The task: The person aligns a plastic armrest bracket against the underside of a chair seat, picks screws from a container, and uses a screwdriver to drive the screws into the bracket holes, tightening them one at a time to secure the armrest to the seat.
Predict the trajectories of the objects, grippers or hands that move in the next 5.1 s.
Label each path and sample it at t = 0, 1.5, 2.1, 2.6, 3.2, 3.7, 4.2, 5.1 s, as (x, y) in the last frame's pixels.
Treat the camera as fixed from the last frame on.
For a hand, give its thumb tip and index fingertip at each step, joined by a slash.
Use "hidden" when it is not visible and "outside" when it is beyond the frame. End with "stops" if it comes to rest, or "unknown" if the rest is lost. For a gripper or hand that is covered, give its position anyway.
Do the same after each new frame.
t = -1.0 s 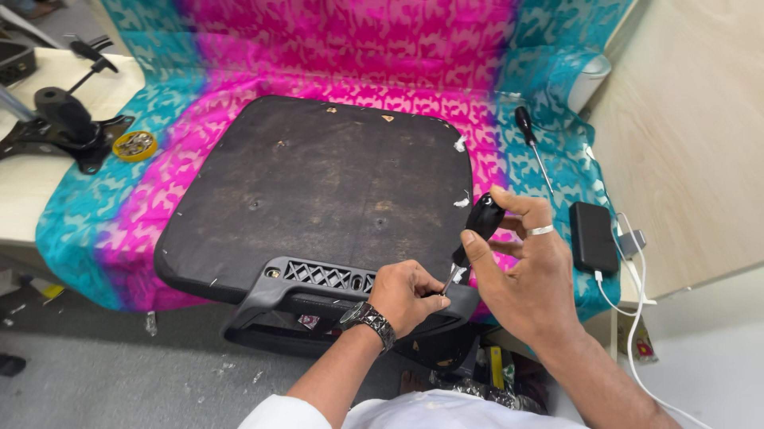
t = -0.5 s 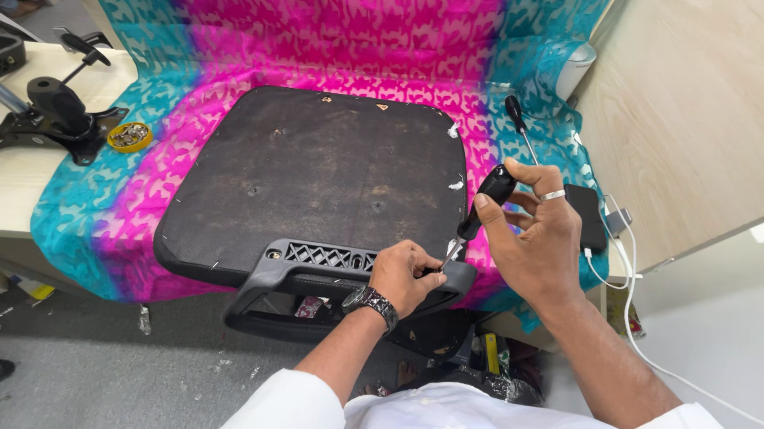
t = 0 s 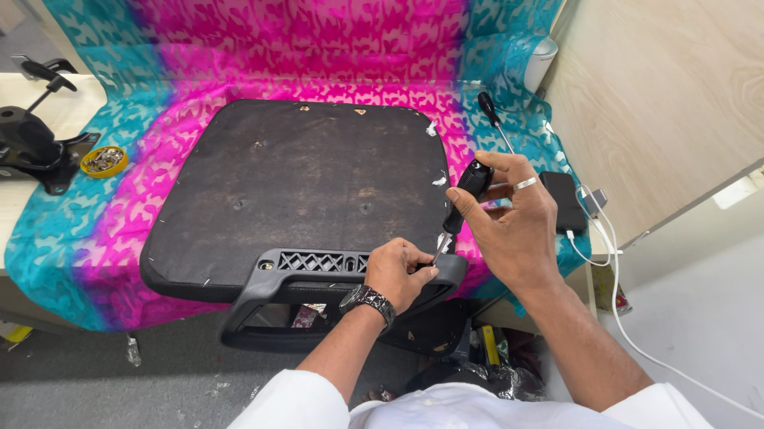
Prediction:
black-handled screwdriver: (461, 204) (465, 204) (461, 208) (457, 212) (456, 209) (453, 210) (455, 211) (450, 214)
right hand: (451, 195)/(479, 157) (461, 199)/(483, 165) (453, 203)/(480, 171) (448, 205)/(478, 179) (447, 204)/(475, 179) (449, 206)/(469, 176) (449, 198)/(468, 173) (436, 205)/(462, 182)

